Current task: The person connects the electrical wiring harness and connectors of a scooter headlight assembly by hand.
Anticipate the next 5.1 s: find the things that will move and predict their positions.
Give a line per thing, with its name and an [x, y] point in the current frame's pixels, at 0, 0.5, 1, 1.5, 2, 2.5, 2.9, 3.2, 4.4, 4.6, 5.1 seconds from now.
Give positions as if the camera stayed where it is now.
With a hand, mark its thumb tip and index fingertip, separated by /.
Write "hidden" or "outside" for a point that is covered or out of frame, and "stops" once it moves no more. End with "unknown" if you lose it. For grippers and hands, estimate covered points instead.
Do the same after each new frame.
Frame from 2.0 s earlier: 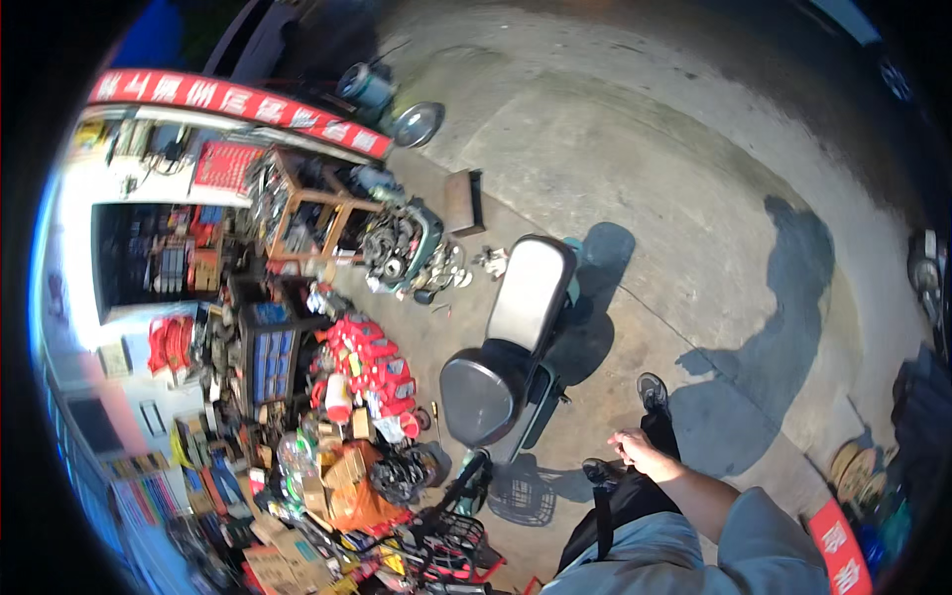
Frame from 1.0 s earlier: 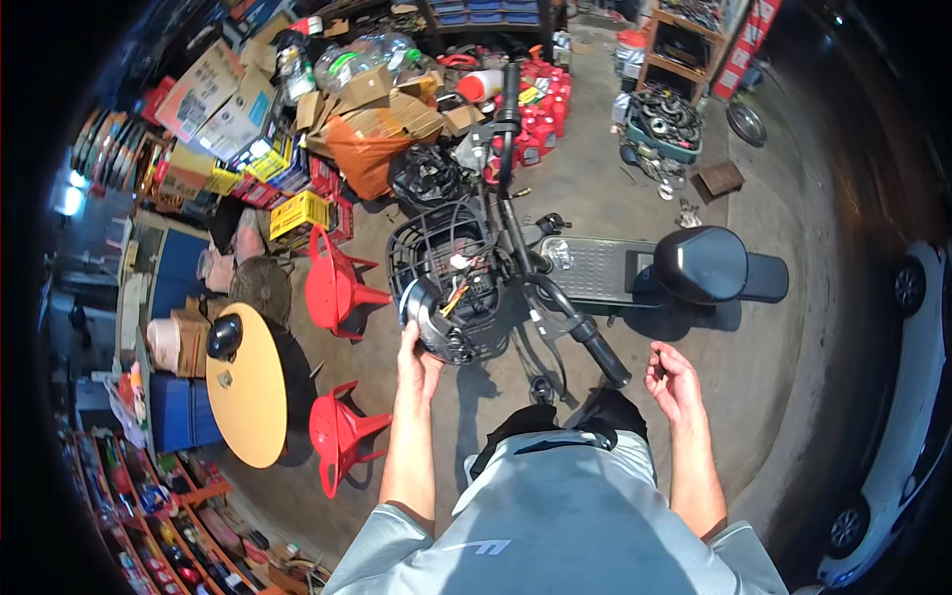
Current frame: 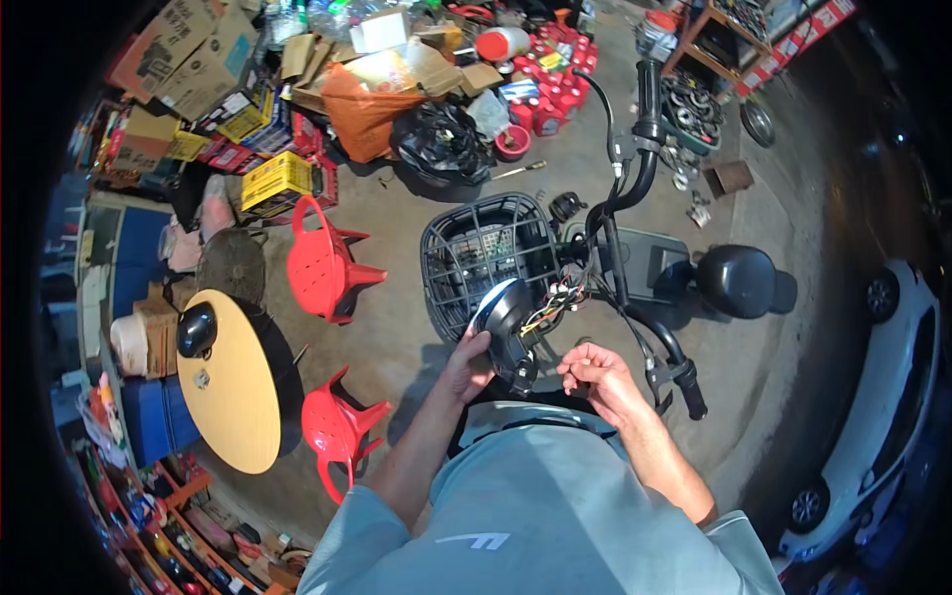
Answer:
left hand: [488, 335]/[501, 311] [473, 307]/[511, 307] [472, 307]/[526, 308] [473, 312]/[526, 311] [469, 312]/[517, 309] [477, 315]/[513, 311] [477, 306]/[517, 307] [481, 300]/[521, 303] [470, 296]/[513, 294] [467, 298]/[511, 296] [462, 300]/[510, 301]
right hand: [575, 365]/[570, 360] [556, 354]/[550, 354] [558, 350]/[554, 353] [561, 352]/[556, 353] [571, 328]/[568, 322] [571, 320]/[566, 300] [578, 337]/[577, 327] [579, 344]/[577, 332] [572, 353]/[566, 330] [568, 356]/[561, 328] [562, 358]/[555, 327]

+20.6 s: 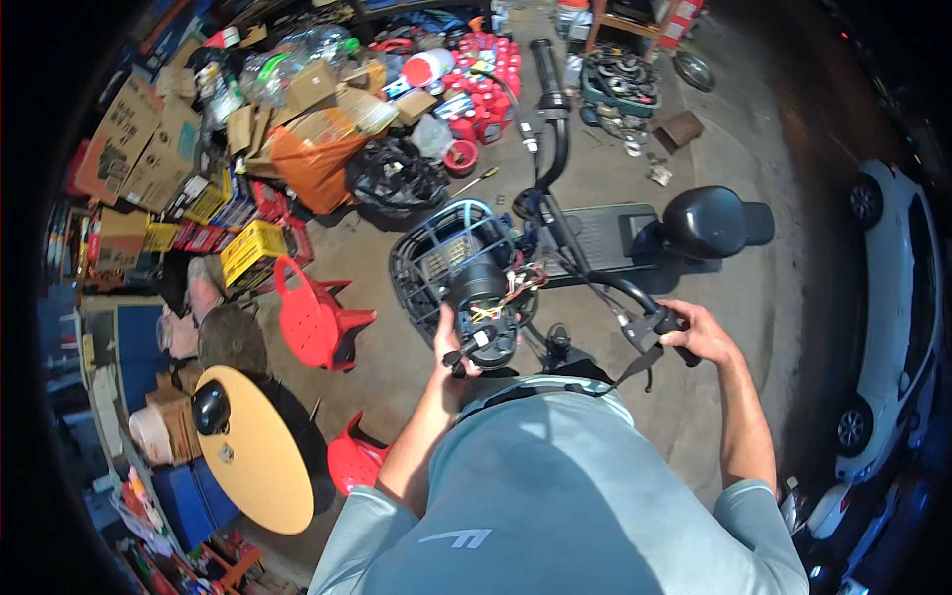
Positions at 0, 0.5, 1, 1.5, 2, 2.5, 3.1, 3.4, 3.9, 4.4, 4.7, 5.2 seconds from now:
black round scooter headlight assembly with wires: [482, 312] [480, 312] [482, 314] [484, 312] [485, 312] [486, 312] [492, 316] stops
left hand: [441, 303]/[496, 295] [439, 302]/[489, 295] [442, 302]/[490, 295] [444, 303]/[494, 295] [445, 303]/[496, 295] [444, 306]/[489, 299] [452, 311]/[489, 304] [456, 314]/[490, 308] stops
right hand: [665, 345]/[658, 307] [655, 346]/[654, 304] [655, 345]/[652, 307] [661, 346]/[656, 307] [667, 345]/[659, 309] [682, 331]/[679, 293] [539, 289]/[531, 281] [541, 292]/[537, 295] [533, 281]/[532, 298] [537, 291]/[536, 299] [542, 296]/[541, 302] [542, 299]/[544, 301]

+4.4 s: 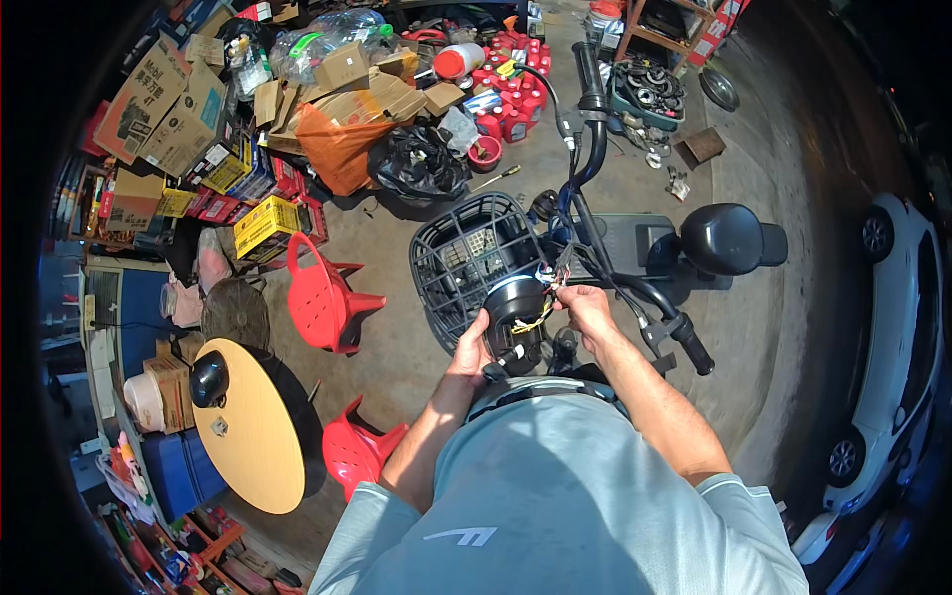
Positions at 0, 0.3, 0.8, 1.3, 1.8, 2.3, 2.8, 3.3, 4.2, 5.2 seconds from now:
black round scooter headlight assembly with wires: [516, 320] [510, 317] [510, 317] [510, 318] [511, 315] [511, 305] [512, 297] [511, 315] [512, 314] [513, 298]
right hand: [558, 289]/[556, 297] [563, 295]/[561, 301] [562, 297]/[564, 300] [567, 299]/[562, 298] [578, 292]/[566, 295] [578, 276]/[568, 281] [581, 269]/[574, 276] [565, 291]/[569, 298] [563, 299]/[568, 297] [499, 363]/[499, 339]

